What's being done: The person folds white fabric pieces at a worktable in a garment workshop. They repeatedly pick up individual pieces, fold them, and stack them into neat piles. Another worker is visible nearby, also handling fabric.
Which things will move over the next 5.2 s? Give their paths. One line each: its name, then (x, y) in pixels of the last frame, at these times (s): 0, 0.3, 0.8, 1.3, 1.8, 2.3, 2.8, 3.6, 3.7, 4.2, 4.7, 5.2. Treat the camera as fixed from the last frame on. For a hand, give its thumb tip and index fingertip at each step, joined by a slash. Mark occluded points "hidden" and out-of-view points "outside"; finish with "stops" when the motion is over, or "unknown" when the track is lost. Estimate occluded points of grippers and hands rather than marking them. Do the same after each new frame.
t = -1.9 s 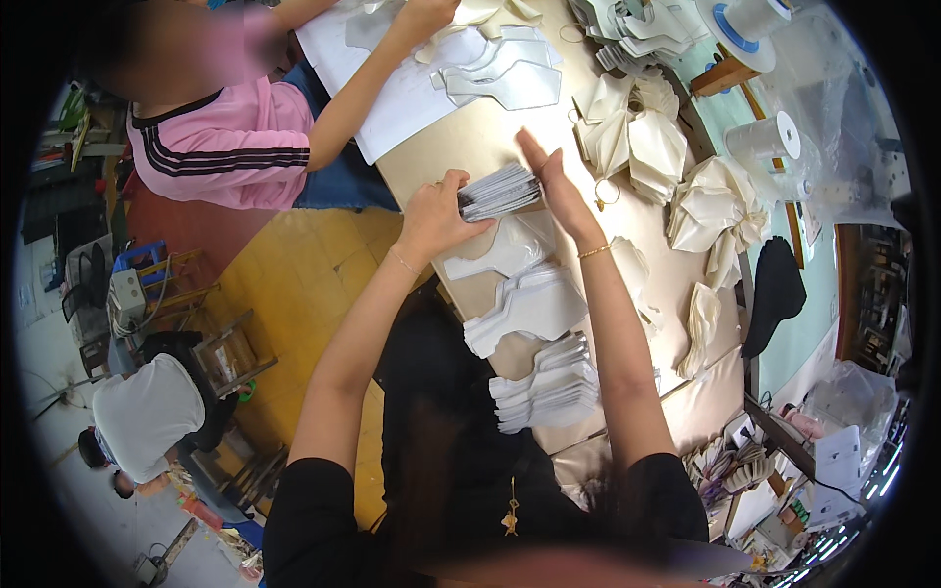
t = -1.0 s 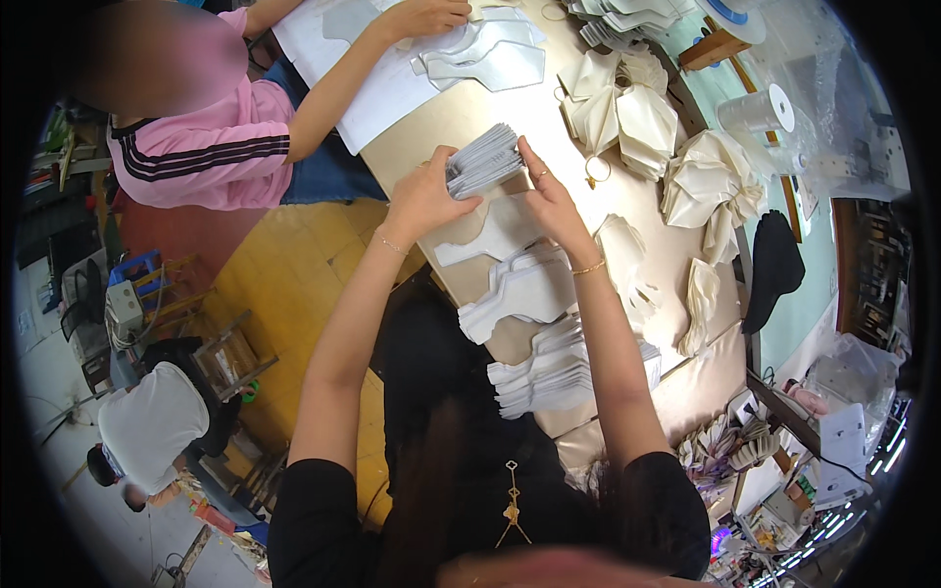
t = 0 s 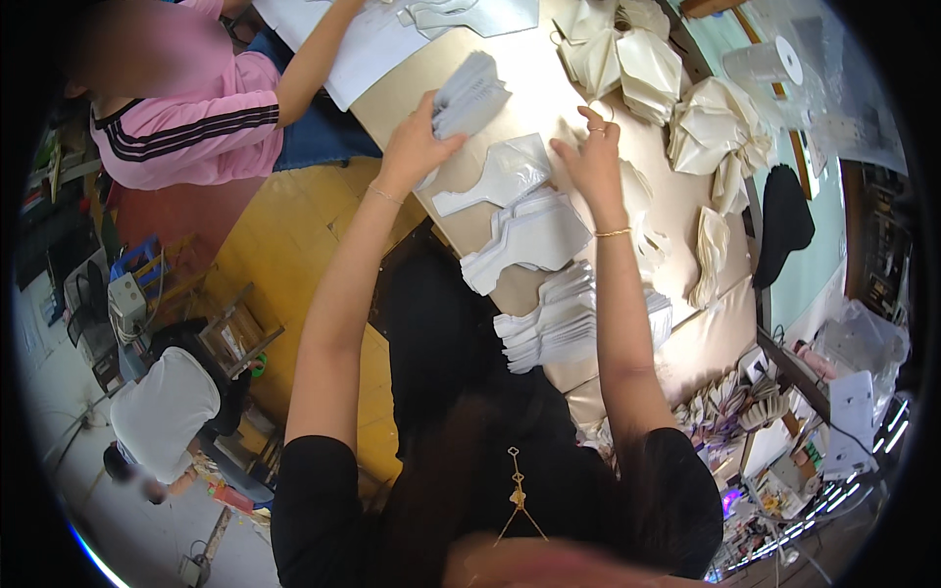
thick stack of white fabric pieces: (465, 100) (429, 136) (405, 205) (413, 209) (422, 236) (417, 242) (402, 246) (406, 251) (405, 253) (404, 242) (406, 126) (421, 108)
small bundle of white fabric pieces: (532, 238) (532, 238) (522, 236) (521, 245) (515, 248) (514, 247) (517, 259) (502, 273) (501, 275) (504, 284) (499, 87) (506, 89)
left hand: (465, 136)/(437, 95) (441, 169)/(405, 121) (414, 231)/(400, 204) (419, 232)/(415, 207) (427, 256)/(427, 232) (422, 264)/(414, 236) (408, 270)/(400, 240) (411, 278)/(397, 244) (410, 280)/(397, 246) (408, 270)/(392, 235) (420, 164)/(383, 130) (431, 143)/(393, 102)
right hand: (552, 147)/(582, 113) (570, 219)/(592, 191) (540, 239)/(576, 204) (545, 250)/(569, 208) (553, 254)/(549, 211) (547, 257)/(555, 228) (562, 279)/(560, 255) (556, 281)/(554, 274) (557, 284)/(553, 277) (552, 286)/(536, 265) (551, 106)/(548, 74) (556, 112)/(549, 81)

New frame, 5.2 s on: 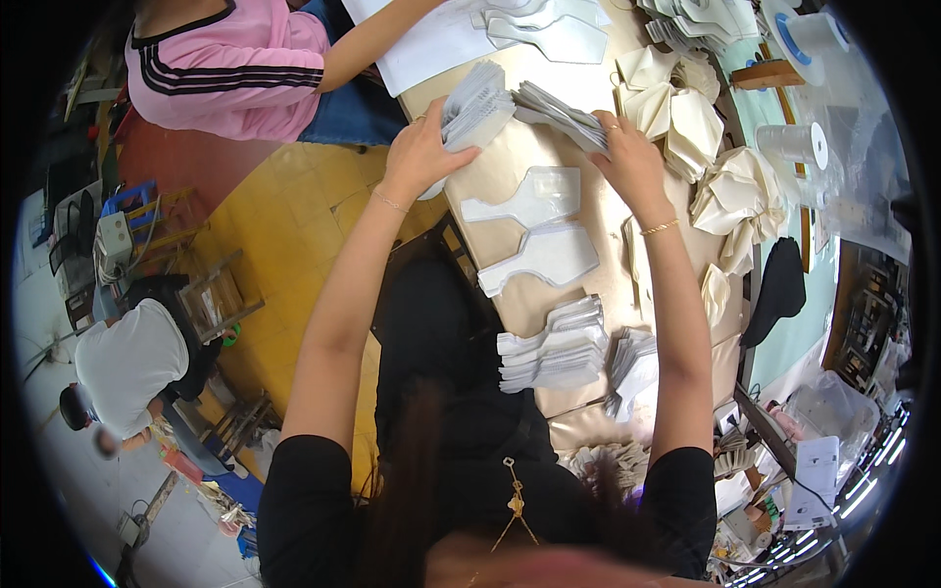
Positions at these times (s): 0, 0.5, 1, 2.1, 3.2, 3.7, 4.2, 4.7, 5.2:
thick stack of white fabric pieces: (472, 113) (492, 100) (486, 111) (494, 123) (482, 117) (499, 128) (498, 128) (496, 122) (493, 118)
small bundle of white fabric pieces: (565, 118) (504, 179) (498, 134) hidden hidden hidden hidden hidden hidden
left hand: (474, 150)/(445, 100) (492, 132)/(468, 90) (495, 180)/(449, 107) (498, 168)/(462, 96) (496, 171)/(469, 95) (505, 168)/(490, 101) (495, 165)/(480, 106) (492, 160)/(479, 96) (494, 167)/(473, 80)
right hand: (600, 149)/(600, 119) (548, 159)/(531, 151) (525, 142)/(531, 91) (592, 79)/(584, 55) (501, 155)/(495, 149) (554, 142)/(549, 131) (607, 47)/(604, 30) (494, 66)/(484, 58) (596, 64)/(570, 51)

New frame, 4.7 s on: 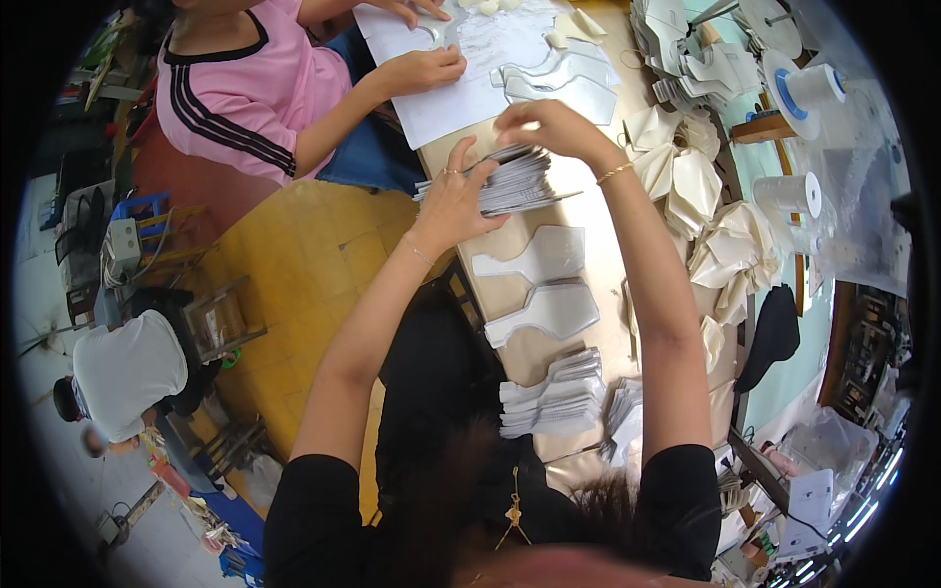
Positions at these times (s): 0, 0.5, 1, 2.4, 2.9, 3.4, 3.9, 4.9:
thick stack of white fabric pieces: (509, 181) (506, 177) (511, 176) (516, 166) (509, 165) (513, 180) (511, 172) (532, 225)
thin pile of white fabric pieces: (553, 310) (553, 310) (553, 310) (521, 236) (513, 209) hidden hidden hidden
flat white fabric piece: (547, 254) (547, 254) (547, 254) (547, 254) (547, 254) (547, 254) (542, 262) (571, 357)
left hand: (503, 217)/(494, 155) (504, 224)/(490, 140) (508, 213)/(493, 141) (507, 196)/(500, 135) (515, 209)/(493, 135) (508, 220)/(504, 141) (507, 198)/(507, 126) (522, 253)/(527, 182)
right hand: (511, 127)/(501, 118) (605, 128)/(581, 112) (581, 184)/(577, 168) (571, 235)/(569, 202) (555, 205)/(557, 191) (550, 187)/(541, 159) (556, 261)/(567, 228) (579, 319)/(588, 286)

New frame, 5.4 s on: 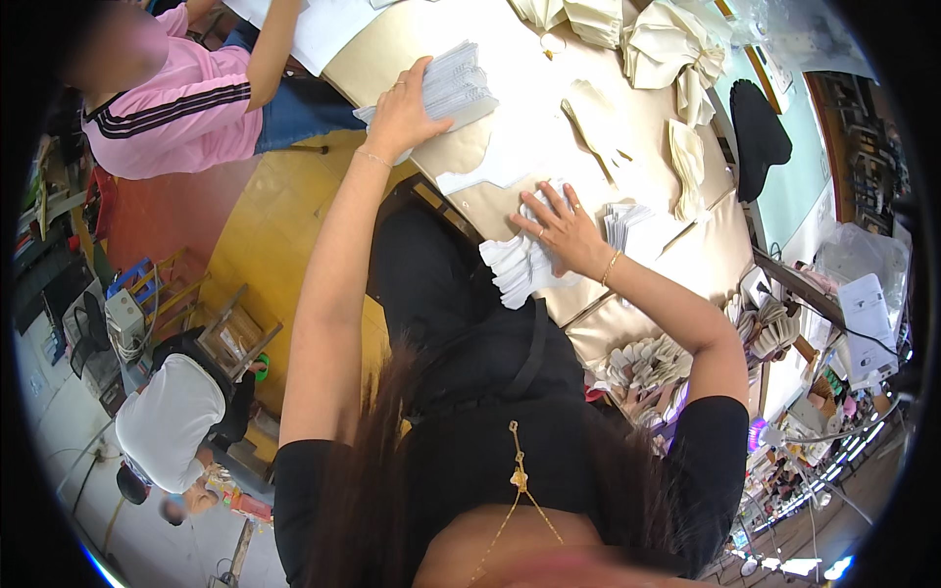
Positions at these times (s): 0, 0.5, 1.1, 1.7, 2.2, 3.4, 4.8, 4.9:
fanned pile of white fabric pieces: (529, 250) (544, 252) (543, 285) (500, 204) (490, 191) (521, 62) (541, 89) (541, 89)
left hand: (448, 118)/(427, 57) (449, 118)/(426, 58) (448, 121)/(426, 60) (450, 126)/(431, 65) (448, 123)/(426, 61) (447, 153)/(420, 73) (444, 142)/(415, 66) (446, 142)/(415, 65)
right hand: (562, 270)/(513, 213) (566, 252)/(546, 197) (574, 293)/(559, 279) (548, 202)/(509, 177) (537, 183)/(503, 158) (526, 106)/(538, 62) (455, 126)/(453, 73) (462, 100)/(474, 48)

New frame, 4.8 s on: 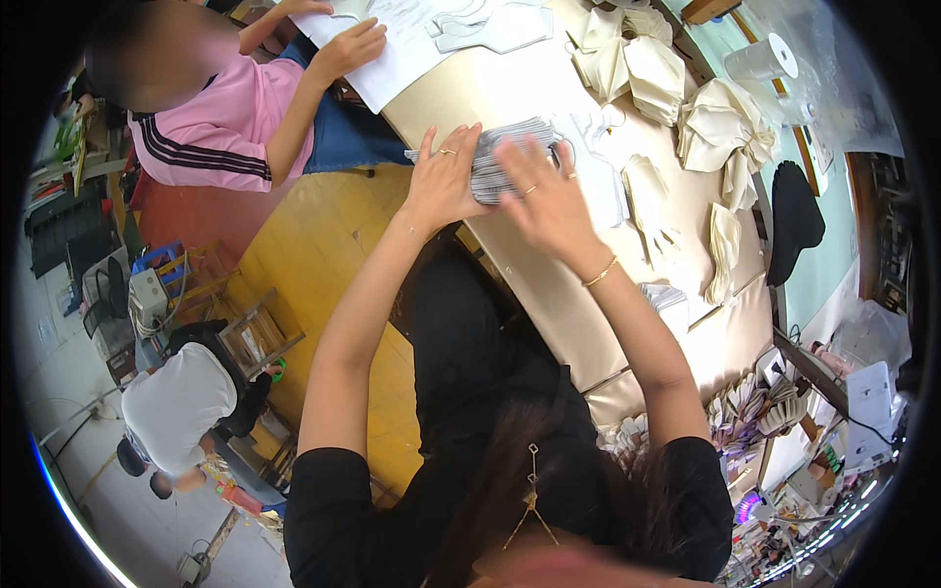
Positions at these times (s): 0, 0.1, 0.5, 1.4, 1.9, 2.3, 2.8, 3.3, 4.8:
left hand: (495, 204)/(475, 123) (496, 204)/(475, 122) (498, 206)/(473, 126) (481, 179)/(484, 130) (480, 180)/(484, 131) (480, 161)/(483, 132) (484, 170)/(483, 128) (480, 166)/(478, 127) (490, 198)/(470, 131)
right hand: (509, 196)/(513, 142) (519, 172)/(537, 118) (560, 144)/(565, 112) (539, 197)/(514, 177) (534, 199)/(515, 172) (523, 195)/(509, 154) (532, 195)/(517, 170) (541, 235)/(518, 223) (537, 186)/(512, 145)

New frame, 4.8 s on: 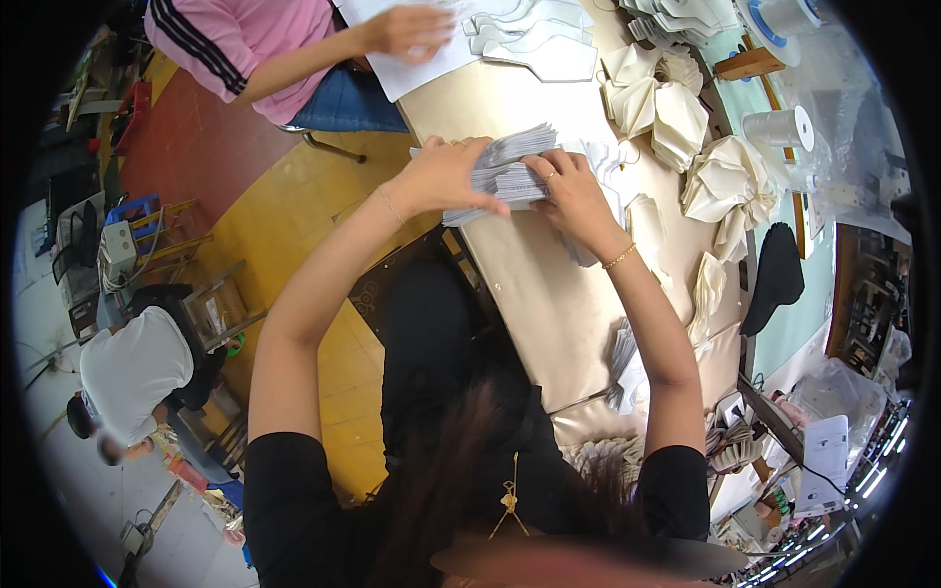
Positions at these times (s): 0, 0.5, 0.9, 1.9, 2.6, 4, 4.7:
thick stack of white fabric pieces: (506, 165) (519, 170) (503, 177) (509, 181) (513, 184) (518, 195) (511, 170)
loose pile of pale grey fabric pieces: (541, 44) (541, 44) (541, 44) (541, 44) (541, 44) (530, 26) (522, 45)
rubber band: hidden hidden hidden (539, 32) (502, 22) outside outside
left hand: (496, 206)/(488, 134) (507, 213)/(487, 139) (498, 207)/(488, 142) (507, 210)/(496, 145) (505, 212)/(496, 153) (506, 217)/(504, 172) (508, 210)/(490, 136)
right hand: (544, 201)/(529, 157) (561, 150)/(565, 123) (530, 148)/(527, 117) (540, 130)/(538, 106) (518, 24)/(521, 20) (559, 46)/(549, 11) (560, 69)/(552, 49)

